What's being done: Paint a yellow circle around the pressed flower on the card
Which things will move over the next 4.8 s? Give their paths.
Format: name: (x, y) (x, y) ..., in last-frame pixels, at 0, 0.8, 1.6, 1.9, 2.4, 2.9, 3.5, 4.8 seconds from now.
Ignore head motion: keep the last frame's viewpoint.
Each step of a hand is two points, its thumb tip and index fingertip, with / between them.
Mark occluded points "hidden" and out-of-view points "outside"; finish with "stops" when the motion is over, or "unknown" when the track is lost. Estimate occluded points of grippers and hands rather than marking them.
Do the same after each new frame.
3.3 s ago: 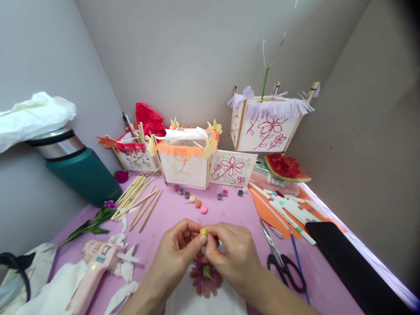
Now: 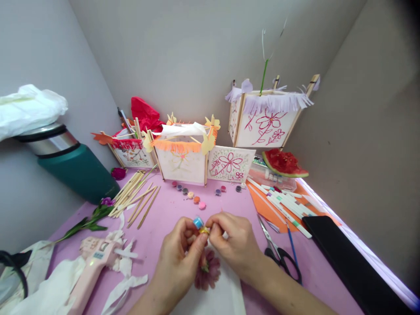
joined yellow and blue paint pots: (201, 227) (200, 228) (215, 216) stops
blue paintbrush: (293, 247) (293, 247) (293, 247) (293, 247) (293, 247) (293, 247) (302, 261) (226, 206)
left hand: (206, 229)/(200, 235) (205, 234)/(205, 228) (197, 220)/(196, 217) (201, 222)/(199, 222) (201, 228)/(199, 237) (190, 247)/(185, 238) (190, 242)/(190, 240) (203, 262)/(213, 259)
right hand: (214, 226)/(206, 232) (215, 213)/(213, 228) (222, 204)/(220, 215) (222, 205)/(217, 212) (257, 188)/(252, 195) (299, 227)/(304, 238) (284, 232)/(285, 231) (221, 219)/(219, 234)

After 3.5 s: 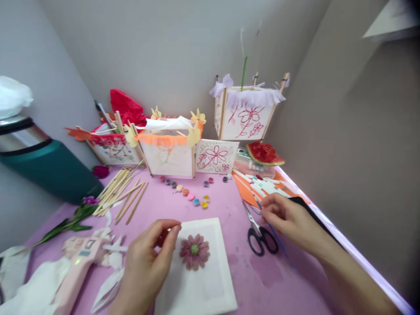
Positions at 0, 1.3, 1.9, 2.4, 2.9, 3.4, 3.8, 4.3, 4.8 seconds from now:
blue paintbrush: (270, 227) (215, 199) (216, 203) (219, 201) (217, 203) stops
left hand: (179, 229)/(179, 228) (193, 247)/(202, 243) (193, 246)/(202, 242) (194, 248)/(202, 242) (191, 250)/(200, 239) (193, 250)/(201, 243) (193, 248)/(200, 242) (193, 250)/(203, 236) (193, 252)/(202, 237)
right hand: (262, 212)/(263, 211) (208, 206)/(206, 220) (207, 211)/(209, 228) (208, 209)/(209, 226) (208, 211)/(210, 229) (206, 212)/(203, 226) (207, 213)/(208, 229) stops

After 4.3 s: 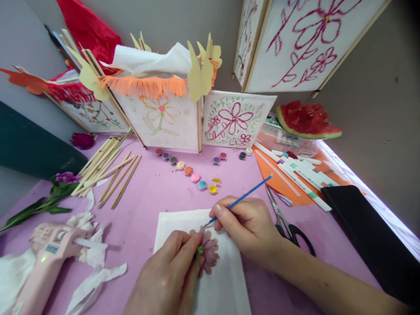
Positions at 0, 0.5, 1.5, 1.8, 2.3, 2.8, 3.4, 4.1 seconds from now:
blue paintbrush: (238, 200) (235, 203) (236, 202) (230, 203) (230, 202) (232, 203) (299, 192) (247, 249)
purple zinnia flower: (204, 250) (205, 251) (205, 250) (205, 250) (204, 250) (204, 250) (186, 245) (185, 250)
left hand: (195, 256)/(210, 236) (195, 257)/(208, 235) (195, 255)/(207, 254) (194, 256)/(206, 254) (194, 256)/(206, 255) (196, 258)/(207, 255) (181, 236)/(179, 248) (184, 244)/(183, 252)
right hand: (217, 206)/(217, 231) (217, 210)/(216, 230) (220, 210)/(224, 233) (217, 210)/(222, 233) (217, 211)/(221, 234) (216, 210)/(217, 232) (256, 195)/(241, 211) (216, 230)/(201, 230)

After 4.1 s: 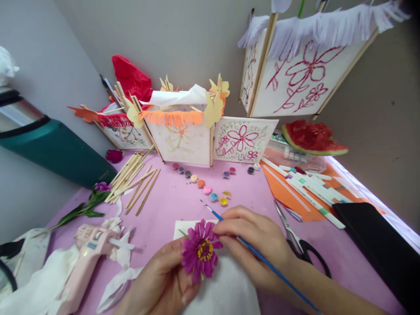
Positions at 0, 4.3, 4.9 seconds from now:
blue paintbrush: (255, 252) (267, 231) (267, 231)
purple zinnia flower: (202, 250) (199, 244) (219, 257)
left hand: (202, 246)/(200, 254) (194, 239)/(194, 240) (206, 266)/(220, 259)
right hand: (228, 235)/(215, 234) (230, 209)/(229, 211) (233, 208)/(230, 207)

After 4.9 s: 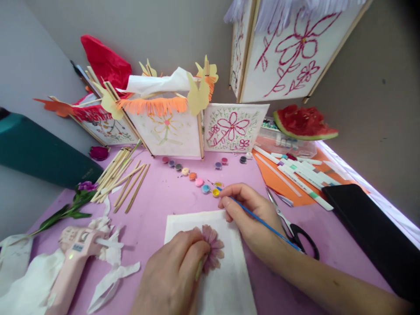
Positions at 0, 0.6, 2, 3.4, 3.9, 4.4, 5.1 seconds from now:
blue paintbrush: (258, 219) (258, 217) (253, 203) (247, 207) (240, 212) (244, 208) (254, 200)
left hand: (198, 257)/(212, 250) (201, 254)/(214, 247) (202, 249)/(214, 249) (202, 253)/(210, 249) (201, 255)/(208, 247) (205, 251)/(211, 248) (205, 249)/(213, 250)
right hand: (224, 198)/(220, 197) (223, 198)/(220, 198) (226, 201)/(227, 229) (222, 204)/(219, 229) (216, 207)/(217, 235) (220, 203)/(220, 228) (225, 198)/(228, 229)

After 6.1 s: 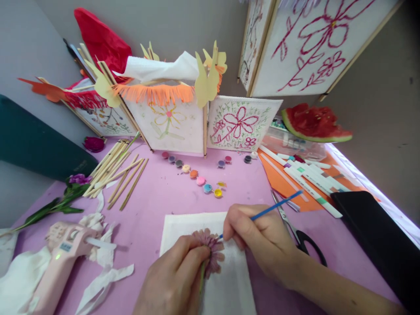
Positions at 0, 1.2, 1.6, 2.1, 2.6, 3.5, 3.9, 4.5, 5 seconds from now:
blue paintbrush: (260, 214) (247, 216) (263, 217) (249, 216) (265, 213) (271, 202) (269, 181) (238, 168) (241, 165)
right hand: (229, 209)/(231, 242) (223, 211)/(229, 244) (232, 208)/(231, 241) (229, 208)/(231, 241) (233, 206)/(232, 238) (240, 195)/(238, 225) (242, 184)/(238, 199) (226, 176)/(227, 188) (227, 170)/(227, 181)

